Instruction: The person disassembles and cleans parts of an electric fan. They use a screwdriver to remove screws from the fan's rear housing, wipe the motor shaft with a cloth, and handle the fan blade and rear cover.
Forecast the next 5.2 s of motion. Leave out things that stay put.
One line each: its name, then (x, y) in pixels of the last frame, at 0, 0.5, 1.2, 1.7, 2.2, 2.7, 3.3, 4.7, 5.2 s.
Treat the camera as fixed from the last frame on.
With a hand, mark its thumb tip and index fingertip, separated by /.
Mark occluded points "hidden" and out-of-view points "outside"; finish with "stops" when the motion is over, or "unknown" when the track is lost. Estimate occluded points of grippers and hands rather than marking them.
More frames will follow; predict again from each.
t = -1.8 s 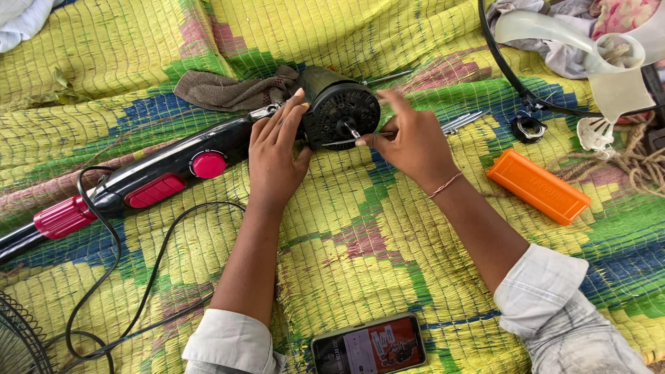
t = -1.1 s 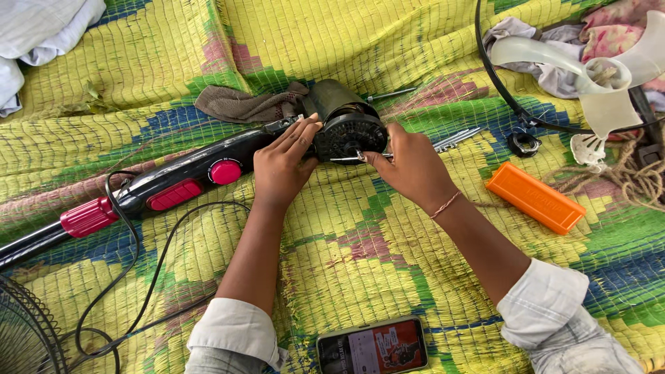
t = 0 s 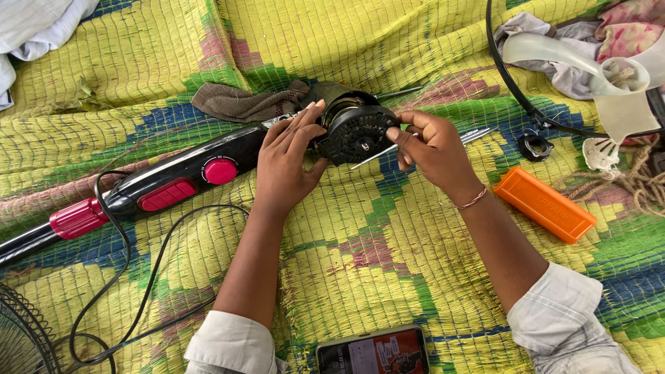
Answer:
round black vented motor cover: (359, 134) (380, 154) (395, 274) (333, 241) (326, 225) (327, 229) (329, 235) (355, 234) (355, 239)
thin metal screwdriver: (382, 153) (399, 171) (440, 255) (426, 239) (430, 221) stops
tangled jute rope: (634, 185) (634, 185) (634, 185) (634, 185) (634, 185) (634, 185) outside outside outside
left hand: (324, 159)/(320, 135) (349, 179)/(341, 155) (357, 301)/(339, 260) (313, 275)/(299, 247) (307, 265)/(291, 241) (309, 266)/(294, 245) (313, 273)/(297, 251) (330, 276)/(326, 246) (329, 275)/(327, 247)
right hand: (390, 133)/(384, 124) (416, 130)/(401, 126) (451, 260)/(425, 249) (439, 242)/(438, 233) (538, 151)/(535, 145) (555, 173)/(547, 161) (455, 221)/(458, 214) (353, 268)/(351, 261) (370, 231)/(376, 231)

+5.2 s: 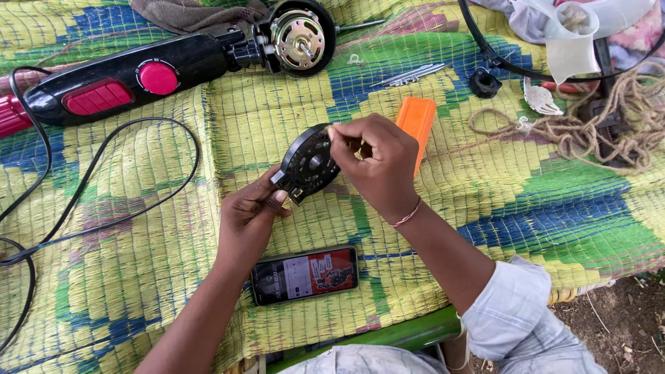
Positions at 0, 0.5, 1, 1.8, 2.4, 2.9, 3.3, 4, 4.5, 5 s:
left hand: (283, 195)/(284, 167) (288, 194)/(287, 166) (286, 194)/(285, 166) (278, 188)/(278, 160) (277, 187)/(276, 160) stops
right hand: (322, 139)/(327, 139) (308, 161)/(312, 154) (322, 147)/(325, 144) (341, 152)/(346, 148) (337, 144)/(340, 139) (342, 159)/(339, 156) (330, 163)/(331, 158) (312, 178)/(311, 176) (314, 185)/(314, 183) (322, 186)/(318, 185)

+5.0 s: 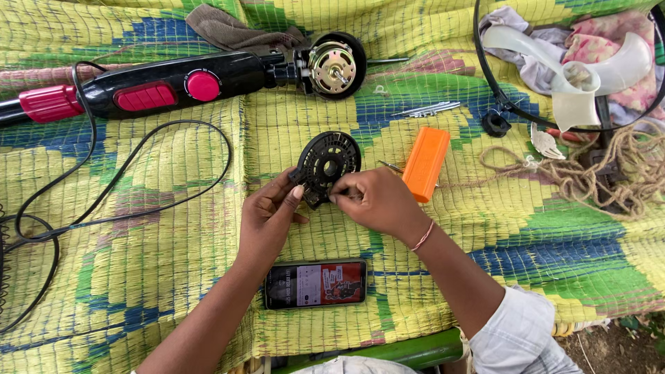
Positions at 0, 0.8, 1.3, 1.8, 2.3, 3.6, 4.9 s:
round black vented motor cover: (329, 166) (327, 165) (329, 167) (327, 170) (323, 169) (325, 171) (312, 162)
tangled jute rope: (601, 175) (601, 175) (601, 175) (601, 175) (601, 172) (576, 180) (576, 180)
left hand: (301, 190)/(297, 167) (301, 191)/(297, 168) (301, 191)/(297, 166) (294, 190)/(290, 163) (294, 189)/(288, 163) (296, 190)/(290, 164) (289, 185)/(281, 161)
right hand: (342, 196)/(338, 195) (344, 184)/(346, 180) (364, 154)/(369, 151) (427, 184)/(435, 181) (393, 204)/(394, 195) (381, 183)/(380, 180) (344, 217)/(351, 207)

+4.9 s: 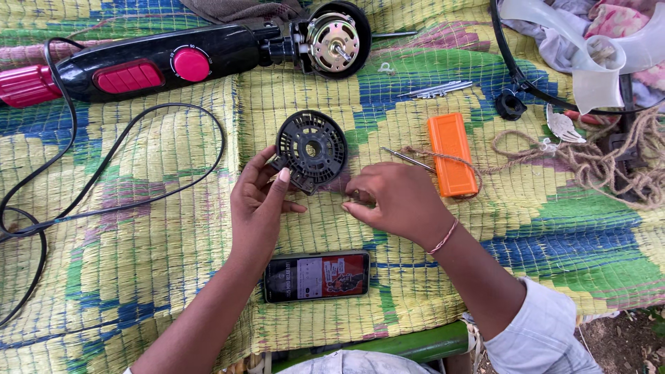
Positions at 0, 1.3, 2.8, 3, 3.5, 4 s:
round black vented motor cover: (311, 149) (315, 152) (320, 158) stops
right hand: (345, 208)/(352, 196) (368, 197)/(362, 189) (360, 190)/(349, 184) (367, 176)/(357, 188) (428, 131)/(392, 124) (454, 112)/(436, 111)

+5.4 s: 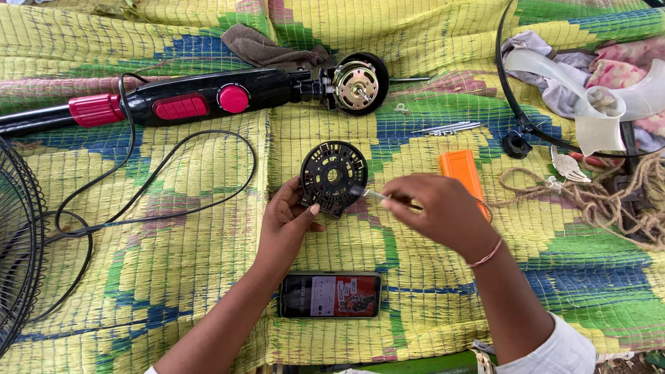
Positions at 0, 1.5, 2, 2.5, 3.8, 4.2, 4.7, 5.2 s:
thin metal screwdriver: (382, 196) (364, 220) (368, 222) (368, 223) (371, 220) (371, 224) (370, 225) (366, 219)
right hand: (385, 205)/(387, 197) (366, 228)/(367, 225) (364, 229)/(366, 228) (363, 228)/(367, 229) (368, 228)/(369, 227) (366, 231)/(367, 229) (364, 229)/(367, 228) (357, 224)/(361, 225)

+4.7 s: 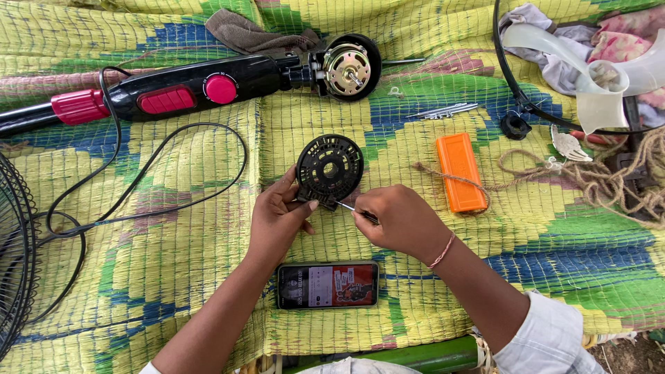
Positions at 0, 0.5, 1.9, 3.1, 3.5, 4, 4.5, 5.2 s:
thin metal screwdriver: (359, 212) (351, 205) (360, 195) (349, 203) (346, 210) (412, 196) (427, 196) (427, 196)
right hand: (358, 216)/(362, 214) (351, 211)/(356, 212) (357, 203)/(357, 195) (352, 208)/(353, 211) (352, 216)/(355, 221) (402, 202)/(412, 193) (346, 224)/(332, 204) (347, 219)/(334, 205)

